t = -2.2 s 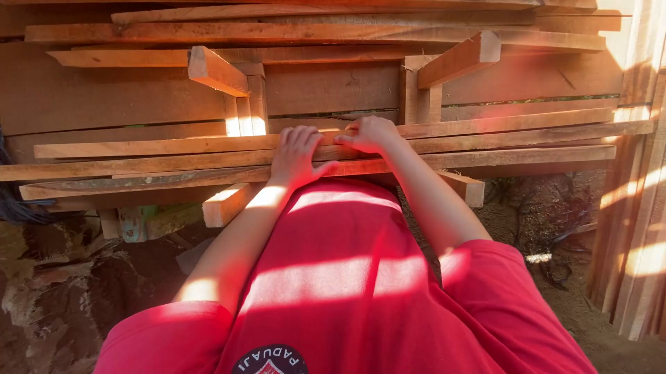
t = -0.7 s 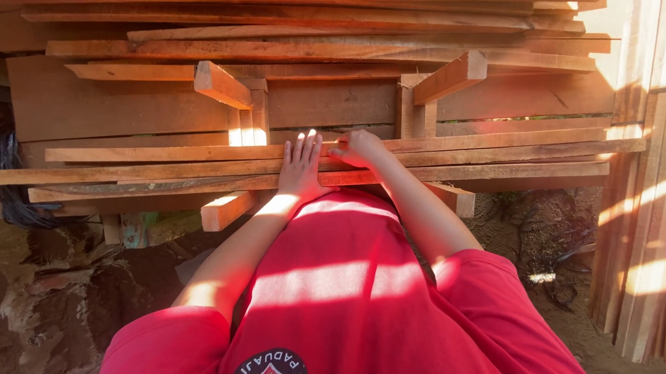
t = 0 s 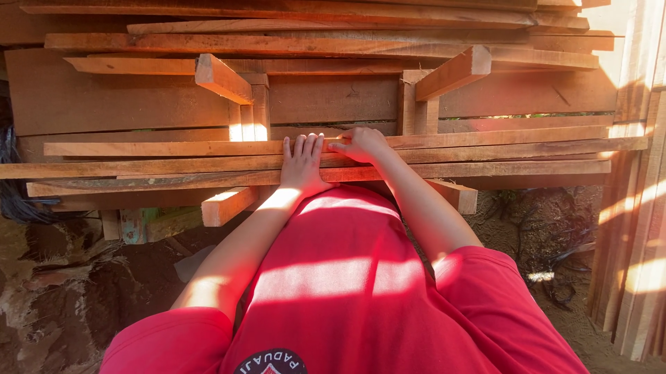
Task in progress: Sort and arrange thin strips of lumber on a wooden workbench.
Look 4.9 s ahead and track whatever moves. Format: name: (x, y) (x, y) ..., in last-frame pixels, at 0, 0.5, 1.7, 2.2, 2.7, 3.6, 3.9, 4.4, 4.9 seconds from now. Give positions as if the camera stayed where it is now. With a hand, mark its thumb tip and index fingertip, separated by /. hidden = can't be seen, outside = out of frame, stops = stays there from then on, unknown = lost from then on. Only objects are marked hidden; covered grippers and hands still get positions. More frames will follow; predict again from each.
left hand: (330, 186)/(321, 136) (334, 185)/(321, 135) outside unknown
right hand: (334, 146)/(343, 139) (333, 144)/(341, 134) outside outside outside outside unknown

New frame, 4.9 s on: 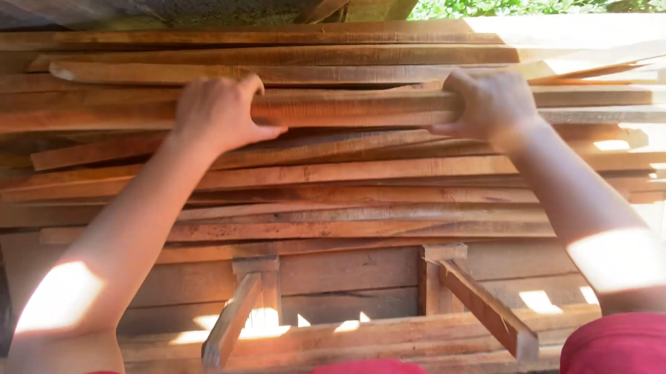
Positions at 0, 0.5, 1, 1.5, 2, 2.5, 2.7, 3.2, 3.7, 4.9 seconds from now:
long pale wood strip: (343, 97) (333, 195) (356, 191) (368, 277) outside outside outside (337, 365) (351, 351) (356, 365)
orange-brown wood strip: (349, 112) (345, 178) (357, 168) (360, 223) (364, 317) (364, 317) (364, 317) (364, 317) (364, 317) hidden
left hand: (279, 126)/(253, 91) (276, 195)/(277, 165) (293, 177)/(275, 138) (284, 228)/(279, 204) outside outside outside (325, 329)/(329, 306) (337, 322)/(329, 301) outside
right hand: (429, 127)/(450, 90) (423, 189)/(438, 163) (408, 180)/(420, 139) (424, 211)/(437, 182) outside outside outside (370, 333)/(370, 309) (362, 328)/(367, 303) (354, 338)/(363, 314)

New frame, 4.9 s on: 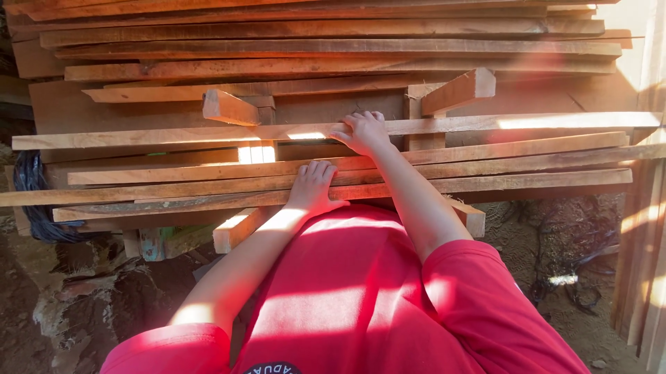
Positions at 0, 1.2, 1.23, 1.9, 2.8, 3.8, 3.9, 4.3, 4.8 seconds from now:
long pale wood strip: (333, 131) (324, 128) (325, 131) (318, 143) (321, 151) (322, 131) (328, 129) stops
shorter tan wood strip: (346, 164) (346, 164) (346, 164) (346, 164) (346, 164) (329, 159) stops
left hand: (343, 203)/(336, 170) (343, 171)/(330, 159) (343, 172)/(331, 157) (308, 147)/(296, 133) (311, 163)/(303, 144) (329, 168)/(319, 156) (329, 168)/(319, 157) (324, 170)/(318, 155) (322, 171)/(316, 157)
right hand: (334, 134)/(343, 125) (332, 137)/(343, 125) (332, 137)/(343, 125) (335, 143)/(340, 134) (337, 163)/(338, 146) (338, 138)/(343, 131) (340, 152)/(346, 149) (336, 169)/(343, 154) (336, 169)/(341, 156)

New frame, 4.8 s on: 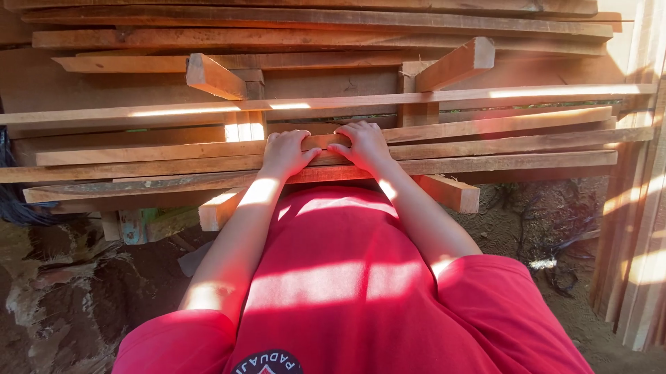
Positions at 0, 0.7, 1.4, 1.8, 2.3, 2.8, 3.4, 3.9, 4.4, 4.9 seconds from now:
long pale wood strip: (325, 103) (325, 99) (317, 124) (319, 134) (313, 154) (316, 157) (318, 158) (323, 162) (322, 159) (317, 159)
right hand: (330, 146)/(335, 132) (327, 118)/(328, 110) (324, 127)/(332, 122) (322, 145)/(330, 125) (323, 161)/(327, 143) (330, 164)/(329, 151) (329, 172)/(330, 154) (327, 170)/(331, 151) (321, 180)/(333, 147) (322, 176)/(333, 148)

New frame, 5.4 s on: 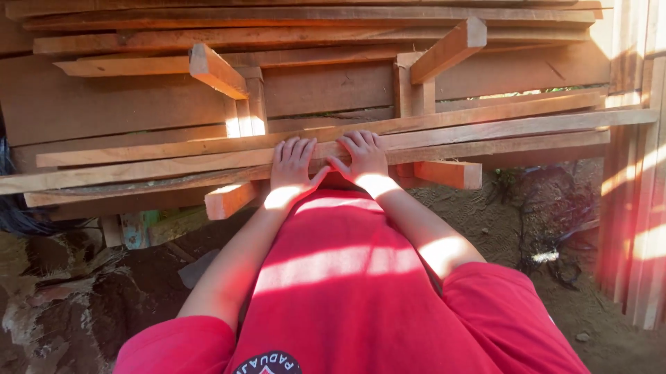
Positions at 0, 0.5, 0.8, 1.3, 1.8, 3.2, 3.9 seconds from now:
left hand: (328, 168)/(315, 140) (326, 178)/(317, 142) stops
right hand: (329, 157)/(337, 139) (321, 135)/(335, 136) (316, 137)/(340, 135) (315, 134)/(335, 130) (327, 134)/(332, 129) (321, 134)/(331, 129) (321, 136)/(329, 134)

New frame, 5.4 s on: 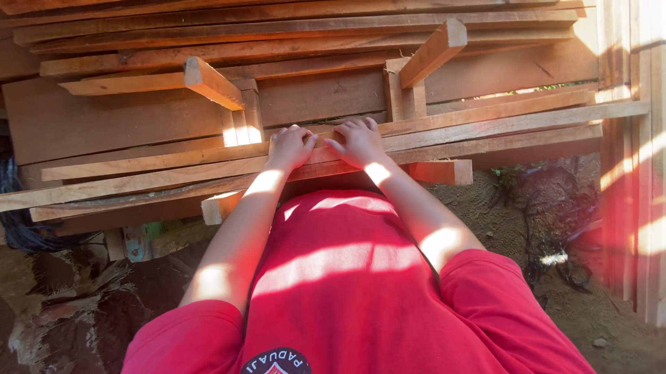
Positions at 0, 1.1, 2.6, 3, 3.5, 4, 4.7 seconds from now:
orange-brown wood strip: hidden outside outside (320, 32) (331, 77) (335, 104) (334, 107)
left hand: (315, 138)/(311, 139) outside unknown
right hand: (328, 142)/(334, 132) outside outside (367, 39)/(370, 13) (363, 87)/(360, 65) (354, 109)/(350, 97) (323, 108)/(330, 106)

